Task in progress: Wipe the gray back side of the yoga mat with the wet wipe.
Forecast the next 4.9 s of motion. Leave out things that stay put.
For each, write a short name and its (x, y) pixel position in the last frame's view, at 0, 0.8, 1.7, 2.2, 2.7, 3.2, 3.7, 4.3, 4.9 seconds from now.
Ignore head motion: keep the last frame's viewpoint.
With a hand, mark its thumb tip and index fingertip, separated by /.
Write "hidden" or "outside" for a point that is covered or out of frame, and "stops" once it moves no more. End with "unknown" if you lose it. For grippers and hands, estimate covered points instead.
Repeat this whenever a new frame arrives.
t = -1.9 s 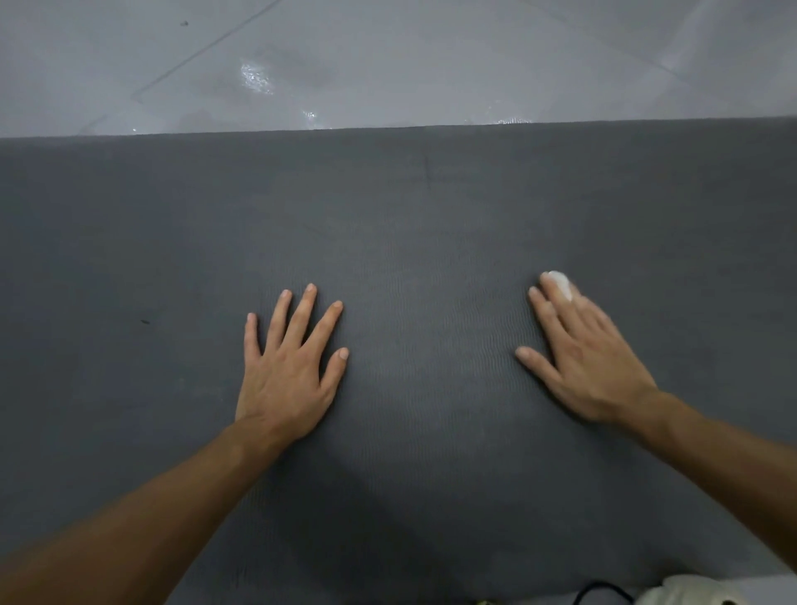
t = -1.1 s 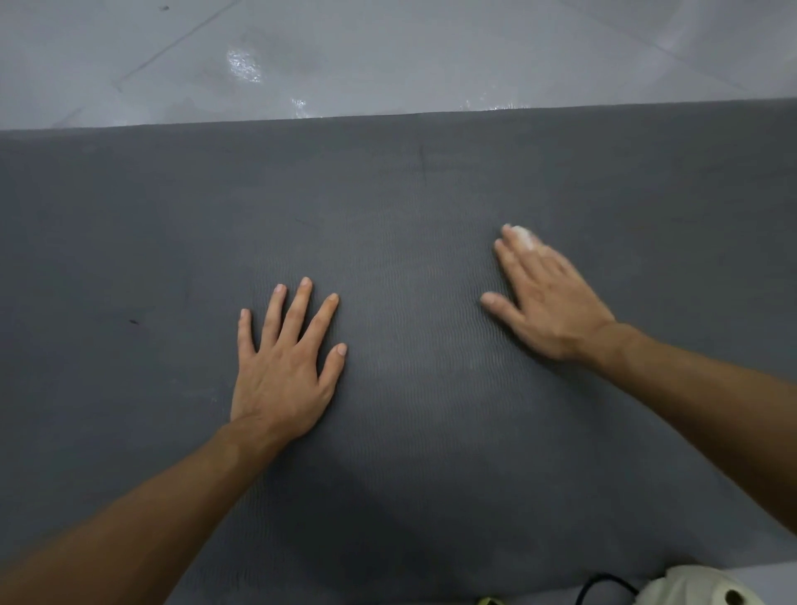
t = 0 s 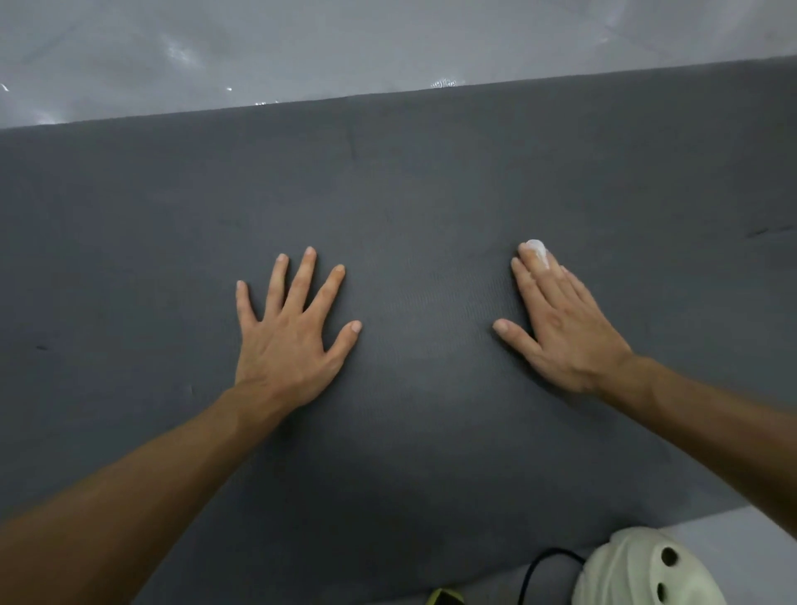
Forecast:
crumpled white wet wipe: (538, 252) (571, 234) (510, 158) (399, 162) (417, 103) (392, 97) (370, 103) (406, 112) (441, 120)
left hand: (353, 319)/(334, 263) (365, 267)/(345, 216) (325, 207)/(299, 162) (323, 203)/(289, 157) (319, 200)/(285, 155) stops
right hand: (499, 319)/(518, 261) (527, 289)/(554, 240) (461, 201)/(497, 166) (390, 223)/(392, 174) (384, 148)/(408, 113) (376, 117)/(403, 90) (343, 137)/(360, 102) (388, 144)/(406, 114) (417, 149)/(439, 121)

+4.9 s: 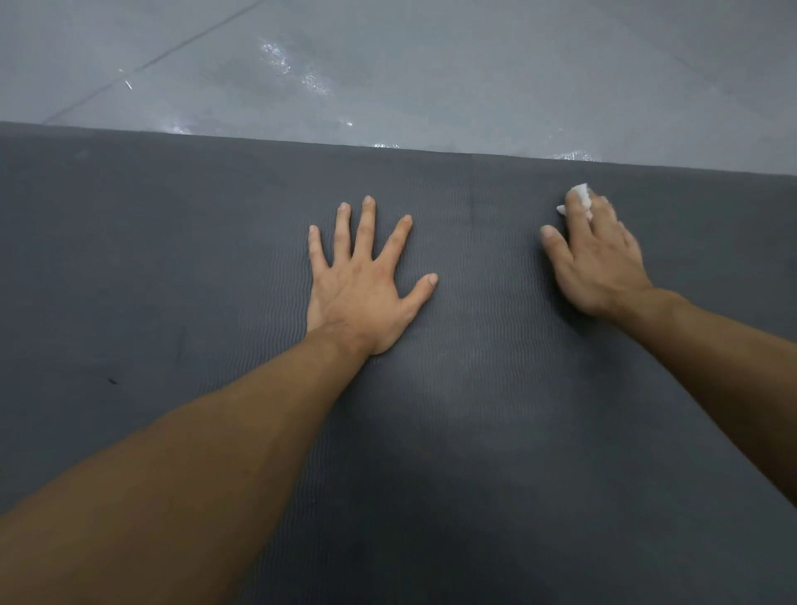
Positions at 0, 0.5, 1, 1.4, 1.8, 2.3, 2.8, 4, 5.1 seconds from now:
crumpled white wet wipe: (580, 201) (448, 355) (459, 273) (274, 449) (346, 265) (257, 421) (324, 426) (426, 433) (407, 368)
left hand: (430, 270)/(403, 212) (416, 285)/(397, 226) (297, 347)/(280, 286) (184, 396)/(160, 334) (168, 425)/(146, 362) (154, 507)/(137, 435) (176, 504)/(156, 438) (239, 448)/(213, 385) (244, 448)/(212, 384)
right hand: (547, 229)/(572, 198) (431, 430)/(433, 352) (416, 322)/(454, 263) (284, 538)/(269, 442) (313, 322)/(341, 258) (275, 491)/(253, 406) (322, 520)/(315, 423) (429, 518)/(421, 432) (381, 448)/(398, 358)

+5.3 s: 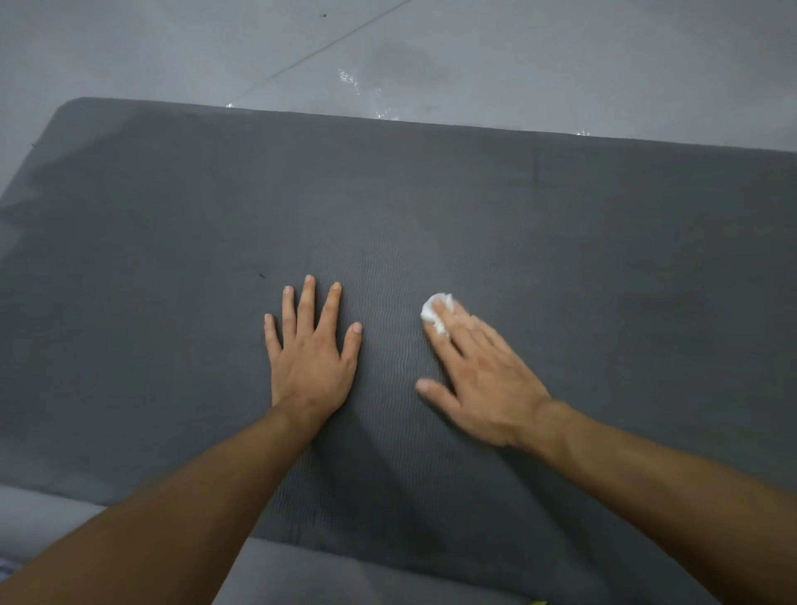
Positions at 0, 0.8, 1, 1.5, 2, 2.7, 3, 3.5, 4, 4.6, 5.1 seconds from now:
crumpled white wet wipe: (437, 311) (588, 269) (564, 312) (412, 300) (359, 291) (311, 327) (310, 327) (273, 329) (362, 373) (391, 461) (168, 360)
left hand: (353, 322)/(330, 285) (362, 325)/(357, 285) (364, 324)/(357, 284) (399, 321)/(391, 284) (345, 289)/(343, 269) (326, 363)/(339, 333) (322, 361)/(328, 323) (297, 365)/(290, 327) (348, 419)/(357, 369) (369, 535)/(390, 462) (200, 401)/(171, 360)
right hand: (420, 380)/(431, 310) (557, 317)/(577, 274) (539, 375)/(558, 312) (419, 308)/(429, 265) (432, 262)/(432, 249) (441, 306)/(449, 262) (440, 305)/(448, 260) (439, 307)/(449, 261) (426, 350)/(443, 293) stops

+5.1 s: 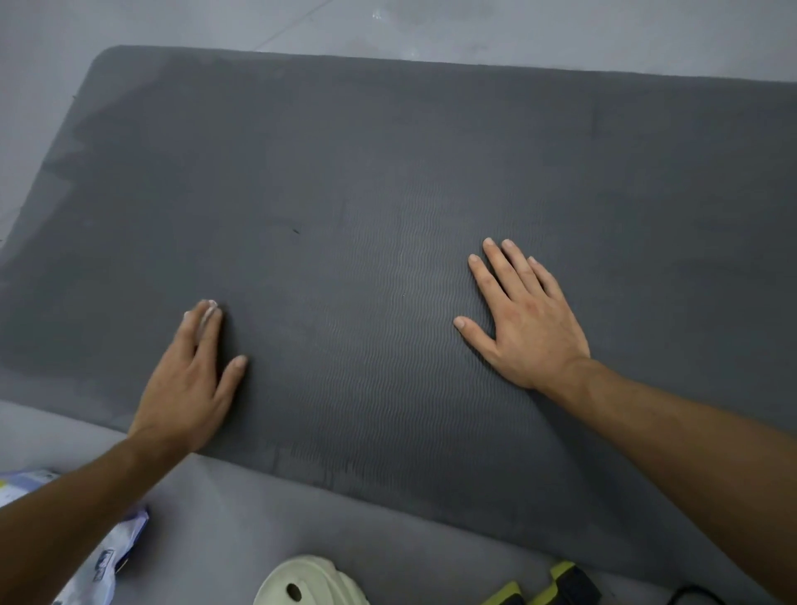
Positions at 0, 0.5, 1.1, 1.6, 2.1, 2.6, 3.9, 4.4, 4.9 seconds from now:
crumpled white wet wipe: (208, 312) (393, 350) (362, 282) (324, 222) (396, 272) (259, 168) (370, 93) (293, 91) (439, 71)
left hand: (238, 352)/(211, 312) (396, 413)/(400, 351) (382, 348)/(369, 289) (343, 269)/(332, 223) (395, 337)/(404, 275) (293, 202)/(268, 172) (397, 131)/(375, 99) (315, 100)/(289, 78) (457, 112)/(444, 73)
right hand: (462, 312)/(482, 253) (461, 313)/(481, 254) (462, 311)/(481, 255) (467, 307)/(481, 253) (467, 311)/(482, 255) (473, 245)/(490, 199) (468, 187)/(483, 144) stops

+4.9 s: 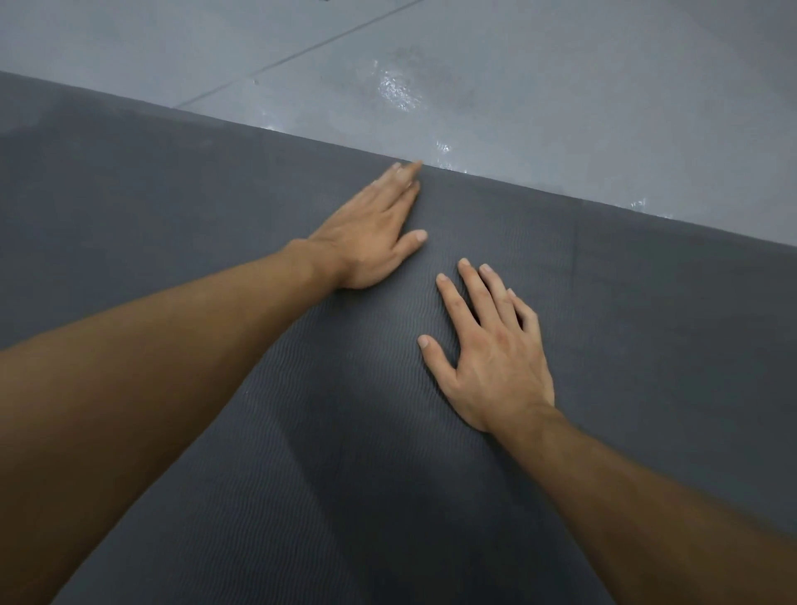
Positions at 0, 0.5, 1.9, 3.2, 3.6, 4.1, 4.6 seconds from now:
crumpled white wet wipe: (403, 178) hidden (343, 439) (250, 396) outside (342, 358) outside
left hand: (422, 230)/(410, 177) (258, 190)/(216, 149) (361, 542)/(365, 450) (303, 444)/(267, 362) outside/(529, 591) (384, 411)/(362, 337) outside/(518, 600)
right hand: (429, 333)/(450, 275) (429, 333)/(450, 275) (426, 340)/(448, 276) (523, 502)/(543, 424) (533, 508)/(554, 433) (550, 525)/(565, 444) (576, 513)/(588, 443)

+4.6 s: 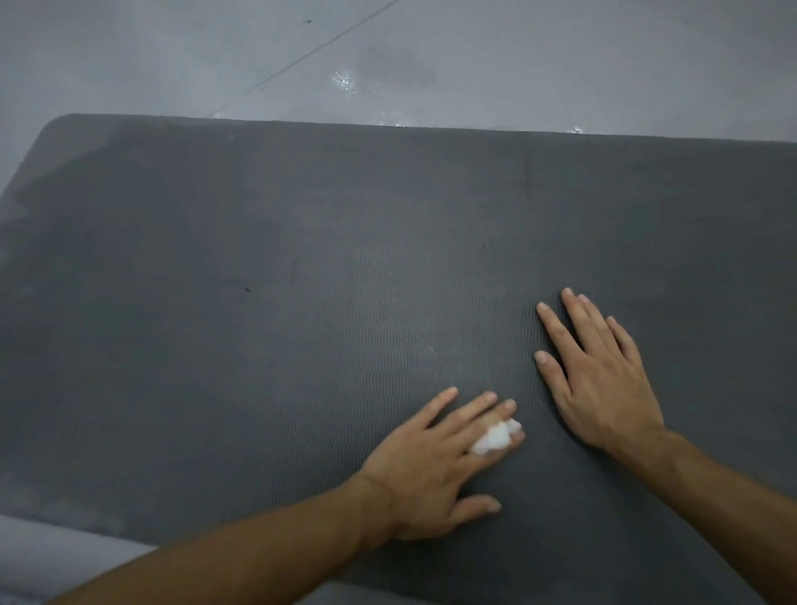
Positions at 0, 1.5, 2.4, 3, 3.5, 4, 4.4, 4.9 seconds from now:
crumpled white wet wipe: (497, 437) (466, 350) (495, 238) (369, 272) (571, 462) (454, 280) (553, 447) (372, 402)
left hand: (492, 489)/(509, 419) (480, 404)/(482, 335) (502, 274)/(510, 231) (391, 312)/(383, 263) (560, 511)/(582, 446) (473, 323)/(462, 273) (543, 504)/(562, 437) (375, 464)/(390, 395)
right hand: (546, 351)/(552, 304) (545, 352)/(553, 303) (544, 352)/(552, 303) (545, 351)/(552, 303) (598, 381)/(592, 327) (625, 396)/(626, 343) (622, 394)/(625, 342) (470, 363)/(465, 317)

